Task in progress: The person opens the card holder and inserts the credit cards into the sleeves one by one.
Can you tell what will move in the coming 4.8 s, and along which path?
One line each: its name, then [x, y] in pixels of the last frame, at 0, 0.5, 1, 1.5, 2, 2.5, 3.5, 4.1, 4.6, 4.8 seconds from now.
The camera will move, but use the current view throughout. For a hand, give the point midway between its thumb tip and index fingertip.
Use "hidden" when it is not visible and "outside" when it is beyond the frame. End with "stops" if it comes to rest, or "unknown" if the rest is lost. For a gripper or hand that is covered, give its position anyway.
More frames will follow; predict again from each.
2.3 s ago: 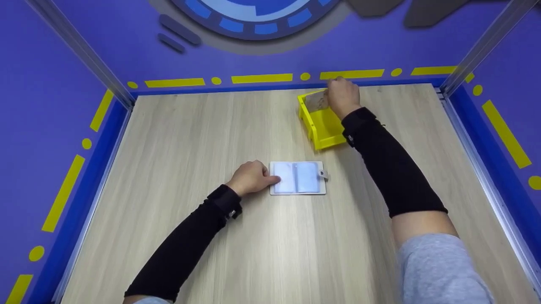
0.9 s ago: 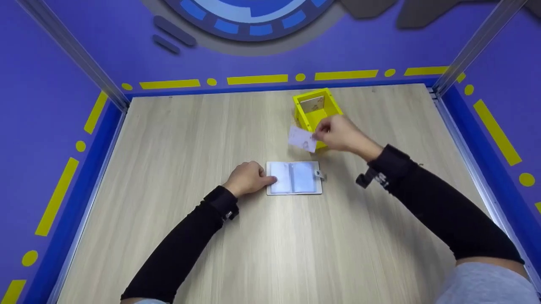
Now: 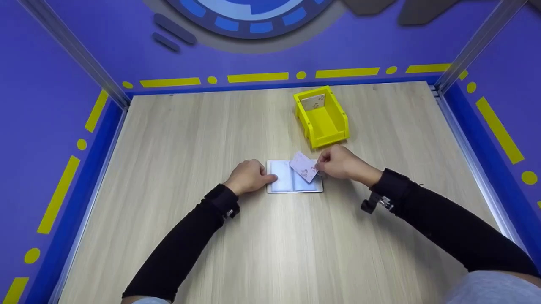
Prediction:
pale pink credit card: [304, 166] [302, 167] [297, 170] [290, 172] [285, 174] [282, 175] stops
right hand: [321, 172] [319, 174] [314, 179] [306, 183] [302, 186] [298, 188] [305, 165] [312, 168] stops

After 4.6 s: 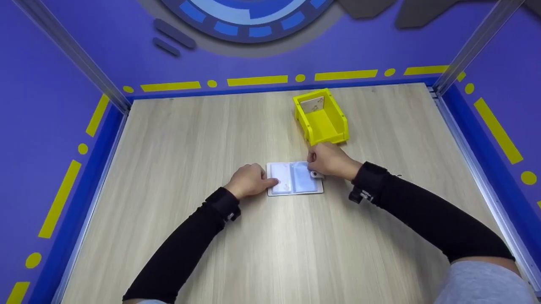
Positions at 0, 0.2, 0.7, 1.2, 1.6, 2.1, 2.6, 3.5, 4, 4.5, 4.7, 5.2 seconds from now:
right hand: [311, 170] [311, 170] [304, 164] [288, 164] [282, 170] [281, 170] [289, 173] [315, 121] [326, 104] [323, 98] stops

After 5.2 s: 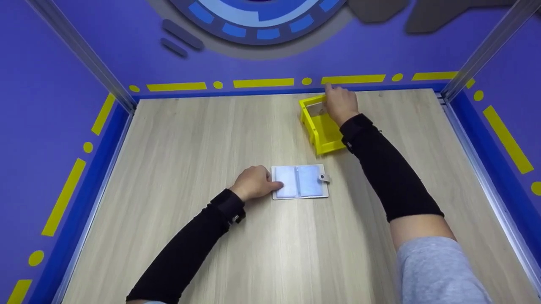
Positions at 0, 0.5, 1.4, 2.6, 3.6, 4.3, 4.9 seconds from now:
pale pink credit card: [317, 109] [318, 106] [322, 107] [306, 146] [305, 174] [294, 178] [289, 178]
right hand: [328, 101] [330, 97] [337, 113] [321, 157] [322, 183] [311, 186] [305, 189]

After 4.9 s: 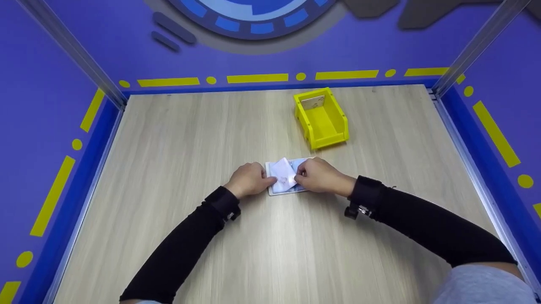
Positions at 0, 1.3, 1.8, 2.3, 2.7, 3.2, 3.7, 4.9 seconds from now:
right hand: [300, 184] [300, 186] [299, 187] [298, 186] [302, 179] [317, 174] [327, 173] [315, 160]

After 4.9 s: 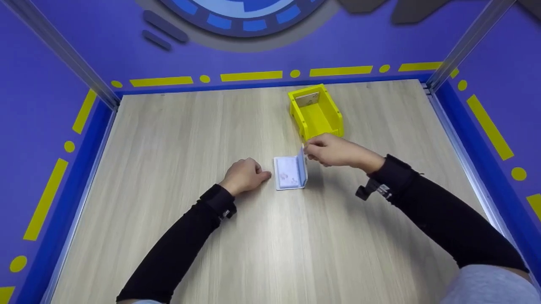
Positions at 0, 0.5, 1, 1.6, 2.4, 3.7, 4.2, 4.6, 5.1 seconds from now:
white card holder with clear sleeves: [291, 171] [285, 173] [284, 173] [284, 173] [283, 171] [287, 154] [276, 165] [284, 167] [286, 167]
left hand: [267, 181] [261, 179] [254, 176] [265, 178] [266, 179] [264, 178] [262, 179] [267, 178] [274, 177]
right hand: [310, 157] [282, 161] [279, 177] [282, 174] [291, 161] [287, 157] [276, 173] [289, 163] [307, 172]

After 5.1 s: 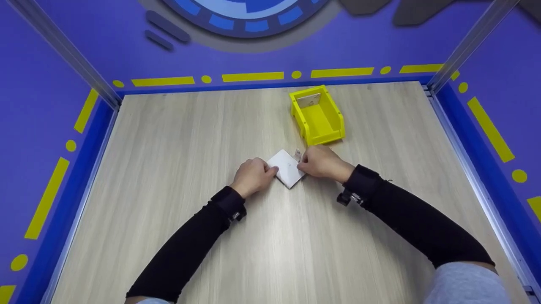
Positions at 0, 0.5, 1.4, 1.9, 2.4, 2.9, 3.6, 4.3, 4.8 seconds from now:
right hand: [307, 173] [304, 177] [308, 172] [306, 167] [301, 167] [290, 169] stops

